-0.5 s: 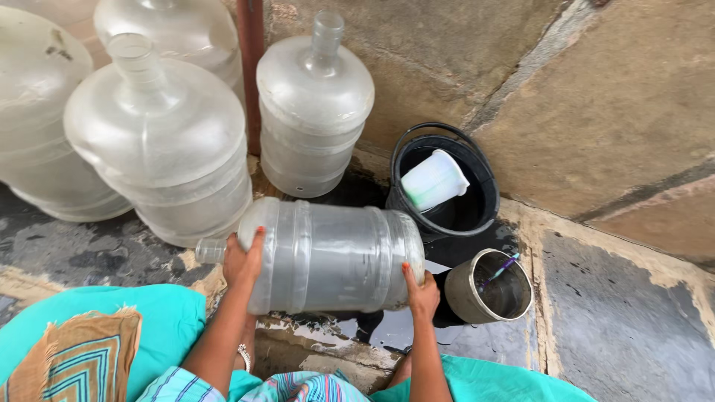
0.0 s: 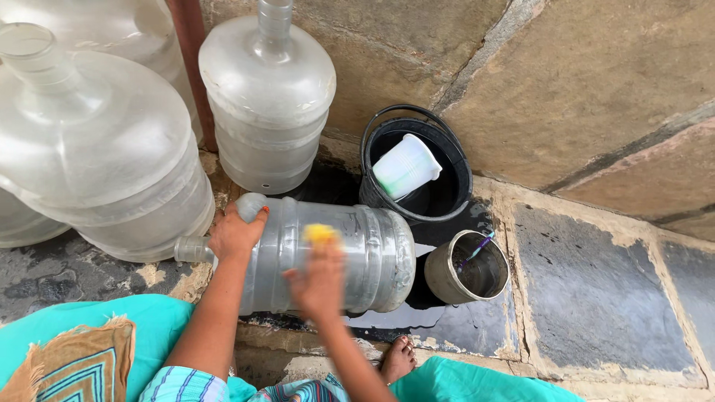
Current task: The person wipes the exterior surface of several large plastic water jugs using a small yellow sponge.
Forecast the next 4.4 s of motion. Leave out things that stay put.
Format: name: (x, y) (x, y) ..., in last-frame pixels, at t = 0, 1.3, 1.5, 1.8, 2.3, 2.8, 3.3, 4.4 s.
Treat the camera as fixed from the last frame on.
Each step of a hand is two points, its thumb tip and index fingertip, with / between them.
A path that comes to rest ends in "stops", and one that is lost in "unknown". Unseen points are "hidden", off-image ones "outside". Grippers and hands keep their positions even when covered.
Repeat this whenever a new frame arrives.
large clear plastic water jug: (313, 257) (313, 265) (312, 268) (314, 261) (310, 261) (311, 259) (315, 261) (330, 225)
small yellow sponge: (320, 234) (405, 240) (415, 240) (336, 228) (366, 264) (342, 197) (288, 230) (392, 325)
left hand: (267, 213)/(235, 206) (210, 247)/(210, 254) (252, 222)/(218, 212) (262, 215)/(227, 209) (255, 211)/(246, 216) (236, 209)/(239, 217) (213, 221)/(209, 211) (276, 140)/(241, 92)
right hand: (286, 271)/(316, 237) (402, 252)/(415, 261) (407, 233)/(412, 241) (303, 258)/(332, 237) (332, 302)/(355, 269) (319, 206)/(341, 203) (287, 273)/(291, 240) (447, 249)/(399, 256)

